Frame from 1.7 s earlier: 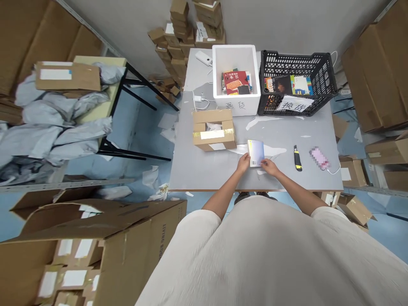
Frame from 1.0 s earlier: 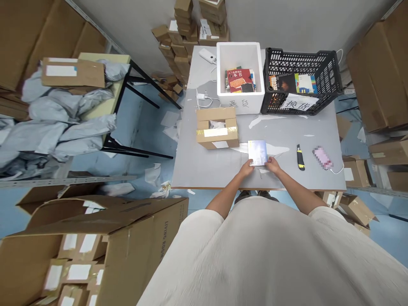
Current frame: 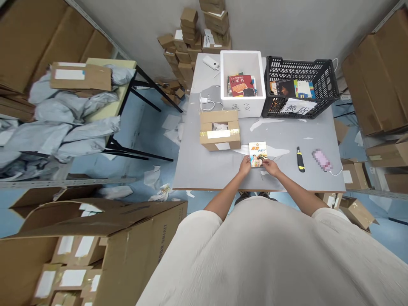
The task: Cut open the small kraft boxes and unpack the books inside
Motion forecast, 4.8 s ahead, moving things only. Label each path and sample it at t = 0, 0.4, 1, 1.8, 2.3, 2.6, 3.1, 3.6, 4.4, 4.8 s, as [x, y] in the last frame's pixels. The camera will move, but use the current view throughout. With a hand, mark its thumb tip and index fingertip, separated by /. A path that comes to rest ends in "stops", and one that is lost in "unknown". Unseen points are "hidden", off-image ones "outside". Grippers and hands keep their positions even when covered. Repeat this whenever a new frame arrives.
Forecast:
small illustrated book: [258, 154] [257, 155] [257, 156] [267, 137] [281, 116] [286, 106] [281, 89] stops
left hand: [253, 160]/[251, 154] [250, 164]/[250, 160] [258, 166]/[253, 162] [260, 149]/[257, 147] [273, 132]/[270, 127] [279, 119]/[276, 115] [281, 110]/[276, 104] [276, 118]/[277, 114] [236, 139]/[237, 132] [208, 147]/[204, 139]
right hand: [263, 164]/[262, 163] [264, 166]/[263, 163] [263, 165]/[263, 164] [271, 149]/[275, 148] [287, 127]/[290, 128] [292, 114]/[294, 115] [293, 107]/[296, 104] [290, 116]/[291, 114] [259, 135]/[258, 133] [239, 145]/[239, 138]

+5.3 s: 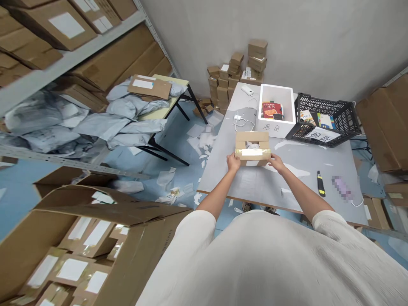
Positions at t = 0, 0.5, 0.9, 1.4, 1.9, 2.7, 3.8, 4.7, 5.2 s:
opened kraft box with raised flaps: [253, 148] [254, 146] [264, 145] [285, 150] [314, 153] [407, 190] hidden hidden hidden
left hand: [239, 157]/[237, 153] [240, 158]/[241, 154] [248, 156]/[248, 149] [268, 157]/[268, 150] [297, 158]/[297, 151] unknown
right hand: [266, 159]/[266, 155] [268, 157]/[270, 153] [279, 156]/[282, 153] [301, 164]/[302, 160] [331, 171]/[331, 167] [407, 210]/outside [354, 191]/[351, 190] [275, 180]/[274, 177] [205, 197]/[206, 193]

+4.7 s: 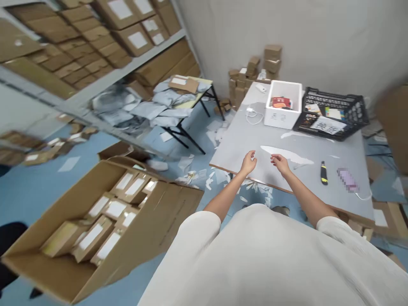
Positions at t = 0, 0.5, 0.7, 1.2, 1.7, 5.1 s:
larger sealed kraft box with white label: [127, 219] [127, 219] [127, 219] [127, 219] [127, 219] [87, 226]
left hand: [255, 159]/[256, 151] [199, 178]/[195, 171] [183, 185]/[177, 180] [148, 212]/[141, 210] [115, 239]/[112, 234] [73, 243]/[75, 237]
right hand: [271, 158]/[271, 156] [211, 164]/[212, 163] [193, 167]/[194, 167] [156, 189]/[158, 189] [128, 213]/[132, 211] [87, 220]/[99, 215]

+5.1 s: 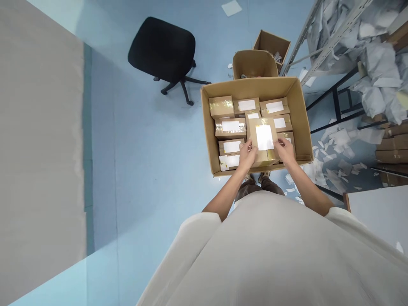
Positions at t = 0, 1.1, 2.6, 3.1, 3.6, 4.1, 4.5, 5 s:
larger sealed kraft box with white label: [264, 140] [370, 193] [386, 225] [390, 231] stops
small sealed kraft box with white label: [253, 117] [253, 117] [253, 117] [253, 117] [253, 117] [253, 117] [253, 117] [253, 129]
left hand: [256, 147]/[257, 141] [360, 197]/[370, 188] unknown
right hand: [274, 141]/[273, 139] [386, 212]/[383, 204] [394, 239]/[393, 233] [366, 206]/[362, 199] [301, 172]/[298, 167] [276, 153]/[272, 151] [266, 146]/[262, 144] [258, 144]/[255, 140]

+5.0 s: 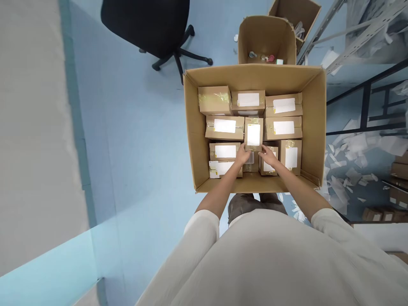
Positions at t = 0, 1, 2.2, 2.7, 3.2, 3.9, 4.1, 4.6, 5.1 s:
small sealed kraft box with white label: [254, 134] [271, 127] [405, 253] [387, 250] [401, 256] [405, 267] stops
left hand: [251, 150]/[250, 144] [261, 148]/[262, 144] [369, 235]/[375, 240] [356, 232]/[366, 233] [370, 236]/[380, 241] [376, 231]/[386, 232] [359, 218]/[370, 218] [316, 191]/[324, 185] [264, 171]/[269, 163]
right hand: [258, 153]/[256, 145] [281, 143]/[281, 136] [377, 257]/[379, 246] [363, 255]/[359, 245] [377, 258]/[372, 250] [385, 256]/[383, 246] [370, 239]/[369, 230] [331, 207]/[329, 197] [287, 184]/[286, 176]

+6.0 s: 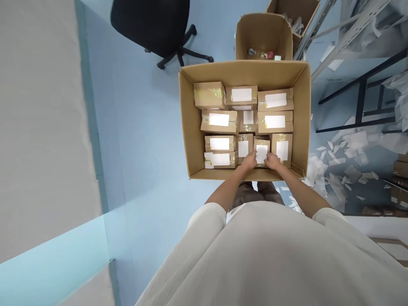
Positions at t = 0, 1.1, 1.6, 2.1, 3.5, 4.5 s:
small sealed kraft box with white label: [261, 152] [258, 153] [258, 147] [295, 159] [395, 242] [388, 255]
left hand: [256, 162]/[258, 152] [255, 158]/[254, 156] [251, 154]/[250, 149] [276, 167]/[286, 155] [380, 232]/[390, 231] [370, 243]/[382, 239]
right hand: [266, 160]/[266, 159] [258, 160]/[260, 156] [260, 156]/[260, 153] [289, 169]/[291, 162] [377, 241]/[376, 234] [377, 262]/[378, 256]

